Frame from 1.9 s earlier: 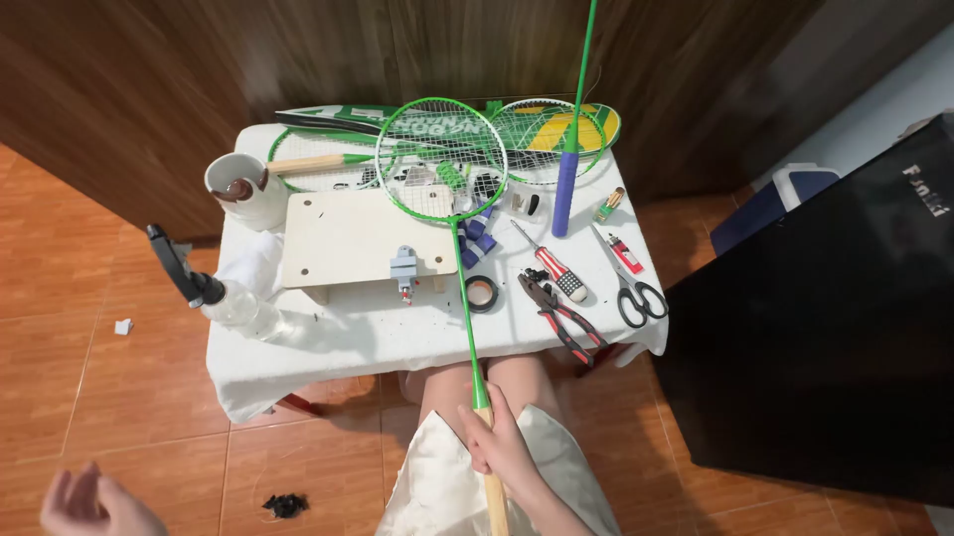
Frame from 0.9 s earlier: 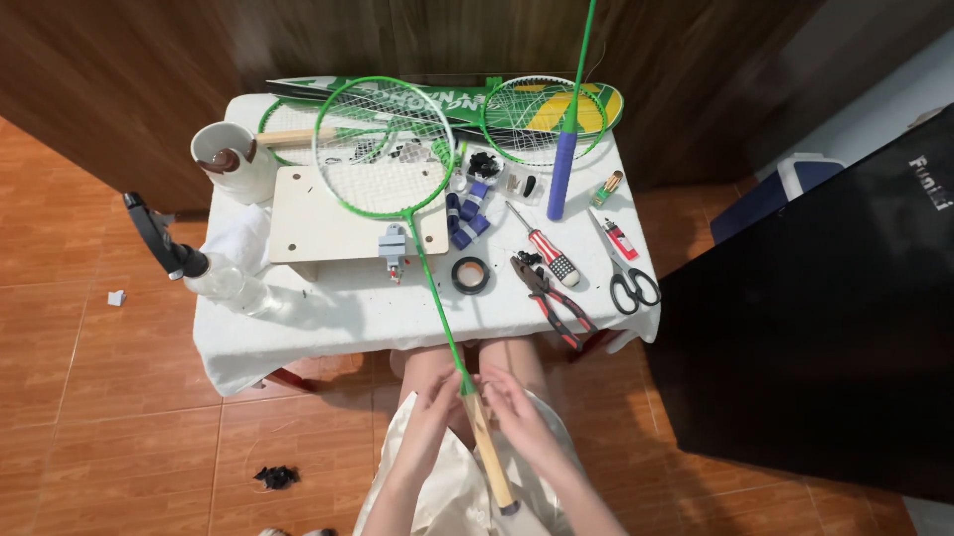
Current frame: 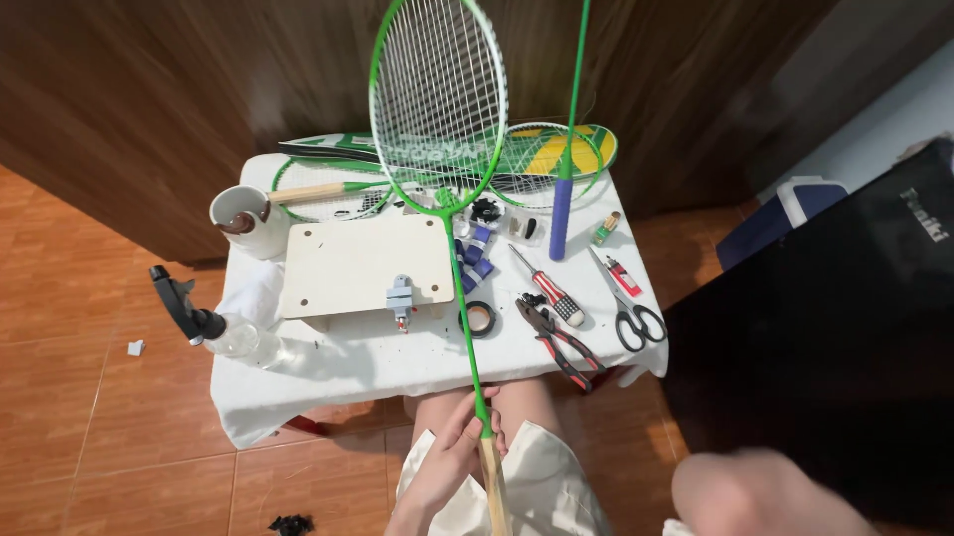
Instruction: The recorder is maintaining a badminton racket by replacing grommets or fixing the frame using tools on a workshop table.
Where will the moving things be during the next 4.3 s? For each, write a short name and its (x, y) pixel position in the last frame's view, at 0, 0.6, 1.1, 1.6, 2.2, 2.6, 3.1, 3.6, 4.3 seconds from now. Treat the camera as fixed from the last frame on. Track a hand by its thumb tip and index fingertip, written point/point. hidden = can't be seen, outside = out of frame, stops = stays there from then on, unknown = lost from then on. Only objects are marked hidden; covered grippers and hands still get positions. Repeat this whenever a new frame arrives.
green badminton racket with bare wooden handle: (455, 268) (440, 254) (455, 211) (434, 178) (439, 192) (441, 230) (417, 237) (393, 238) (379, 245)
small green nail polish bottle: (601, 234) (601, 234) (603, 236) (612, 224) (493, 321) (487, 364) (481, 356) (451, 269) (446, 260)
gold nail polish cap with brush: (611, 222) (611, 222) (611, 225) (632, 214) (509, 301) (501, 344) (490, 334) (460, 252) (445, 245)
left hand: (481, 420)/(497, 392) (476, 400)/(481, 387) (477, 346)/(483, 357) (472, 318)/(479, 337) (503, 333)/(491, 315) (492, 372)/(493, 366) (481, 365)/(478, 356) (454, 364)/(448, 332) (443, 370)/(440, 342)
right hand: (728, 456)/(720, 435) (808, 319)/(773, 319) (601, 240)/(617, 212) (627, 210)/(638, 201) (507, 296)/(514, 286) (510, 342)/(500, 330) (491, 371)/(490, 321) (459, 270)/(461, 256) (429, 259)/(449, 237)

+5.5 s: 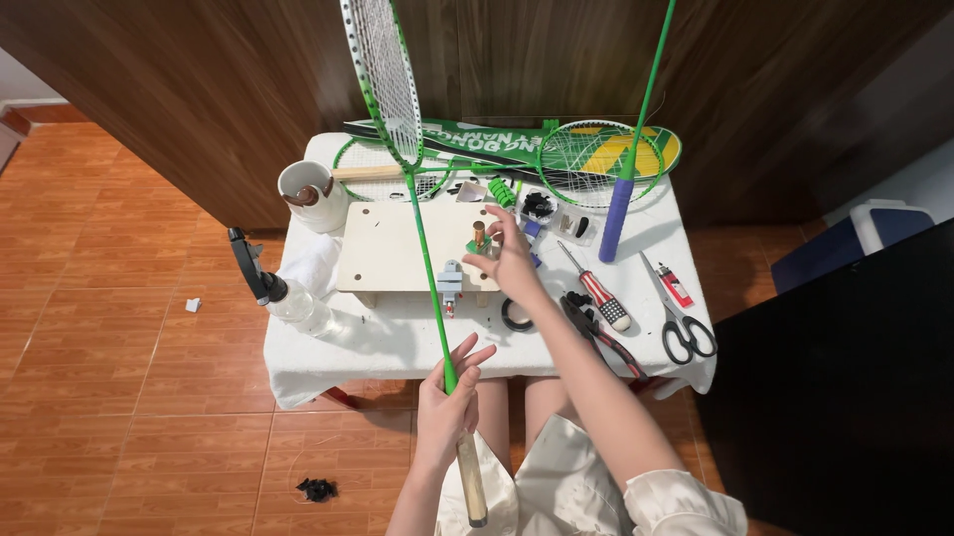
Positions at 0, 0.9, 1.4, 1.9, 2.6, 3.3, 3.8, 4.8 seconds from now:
green badminton racket with bare wooden handle: (422, 235) (417, 230) (416, 151) (430, 141) (433, 140) (432, 141) (433, 141) (488, 212)
gold nail polish cap with brush: (479, 232) (479, 232) (478, 238) (478, 239) (480, 225) (482, 211) (484, 213) (628, 263)
left hand: (474, 365)/(473, 338) (473, 359)/(472, 333) (474, 268)/(458, 263) (473, 260)/(464, 253) (474, 256)/(464, 251) (473, 260)/(463, 253) (473, 260)/(463, 253) (478, 369)/(491, 360)
right hand: (466, 260)/(489, 208) (480, 249)/(483, 216) (482, 254)/(477, 230) (483, 245)/(481, 234) (478, 239)/(480, 226) (482, 218)/(490, 207) (486, 210)/(494, 203) (649, 273)/(632, 277)

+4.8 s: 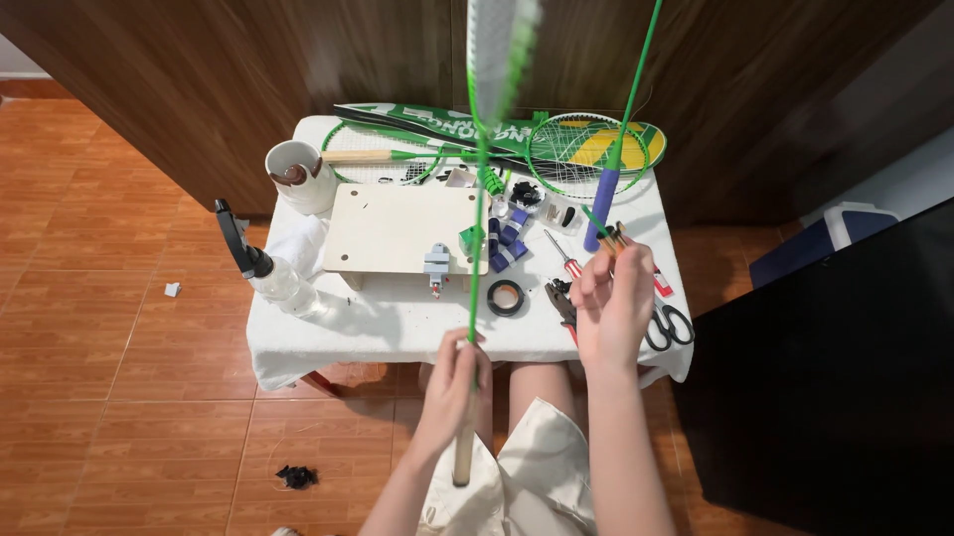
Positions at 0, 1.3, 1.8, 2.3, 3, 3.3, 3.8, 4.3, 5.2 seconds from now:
green badminton racket with bare wooden handle: (480, 194) (504, 246) stops
gold nail polish cap with brush: (614, 243) (546, 274) (543, 273) (547, 274) (538, 273) (546, 271) (544, 269) (543, 279) (565, 282)
left hand: (466, 347)/(479, 339) (484, 397)/(497, 394) (481, 395)/(494, 393) stops
right hand: (634, 252)/(618, 257) (536, 280)/(552, 271) (533, 278)/(546, 268) (538, 276)/(552, 268) (528, 276)/(543, 267) (538, 274)/(554, 263) (536, 274)/(552, 263) (536, 279)/(551, 272) (555, 277)/(568, 272)

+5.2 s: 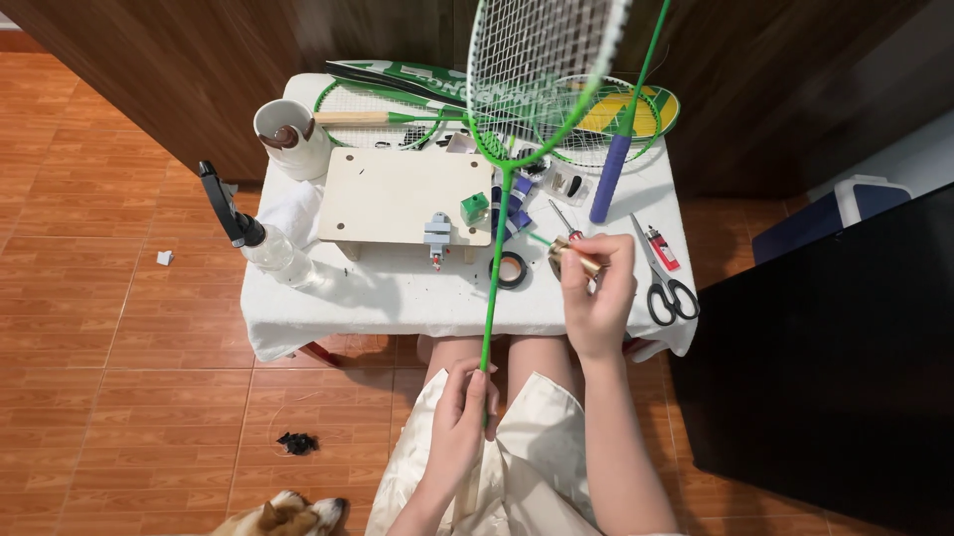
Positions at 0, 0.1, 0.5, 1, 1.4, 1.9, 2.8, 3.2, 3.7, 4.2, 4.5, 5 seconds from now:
gold nail polish cap with brush: (575, 258) (580, 248) (553, 244) (551, 246) (572, 262) (579, 248) (545, 256) (548, 232) (555, 233) (557, 234) (561, 236) (556, 242)
right hand: (565, 253)/(579, 248) (570, 248)/(585, 240) (544, 248)/(562, 237) (542, 249)/(559, 241) (562, 256)/(578, 252) (569, 254)/(589, 237) (532, 260)/(549, 246) (544, 233)/(543, 222) (549, 241)/(559, 224) stops

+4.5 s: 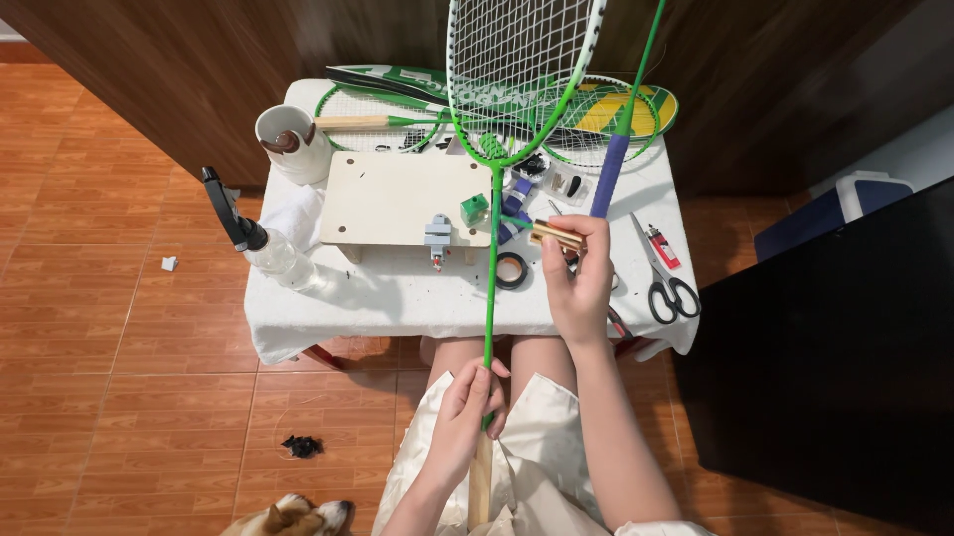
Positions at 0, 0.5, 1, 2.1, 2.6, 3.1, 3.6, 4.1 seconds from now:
green badminton racket with bare wooden handle: (495, 220) (495, 221) (494, 220) (493, 221) (460, 220) (447, 218) stops
gold nail polish cap with brush: (556, 235) (551, 241) (555, 248) (551, 249) (527, 197) (479, 183) stops
left hand: (482, 369)/(506, 379) (481, 368)/(505, 378) (481, 368)/(505, 378) (480, 370)/(504, 380) (463, 363)/(485, 376) (455, 360)/(478, 370) stops
right hand: (548, 241)/(557, 225) (544, 241)/(556, 228) (544, 249)/(557, 237) (540, 250)/(555, 237) (524, 204)/(530, 183) (489, 183)/(473, 162) (484, 186)/(469, 168) (479, 186)/(474, 164)

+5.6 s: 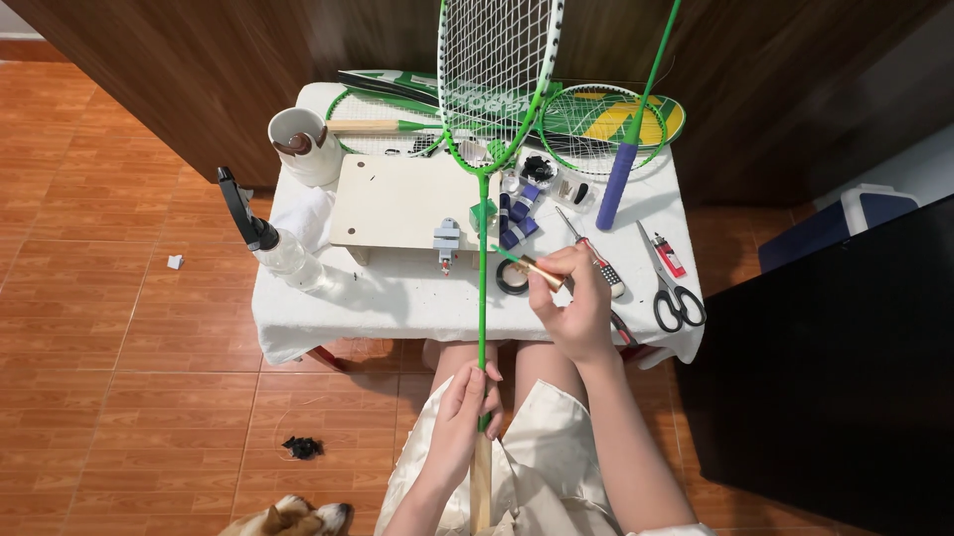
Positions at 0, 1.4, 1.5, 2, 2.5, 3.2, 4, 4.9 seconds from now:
gold nail polish cap with brush: (541, 272) (535, 263) (532, 268) (541, 261) (551, 253) (549, 250) (535, 262) (539, 266)
right hand: (531, 274)/(547, 266) (523, 264)/(538, 253) (523, 268)/(537, 257) (529, 263)/(543, 252) (537, 245)/(554, 258) (541, 239)/(560, 254) (530, 259)/(541, 252) (529, 258)/(540, 254)

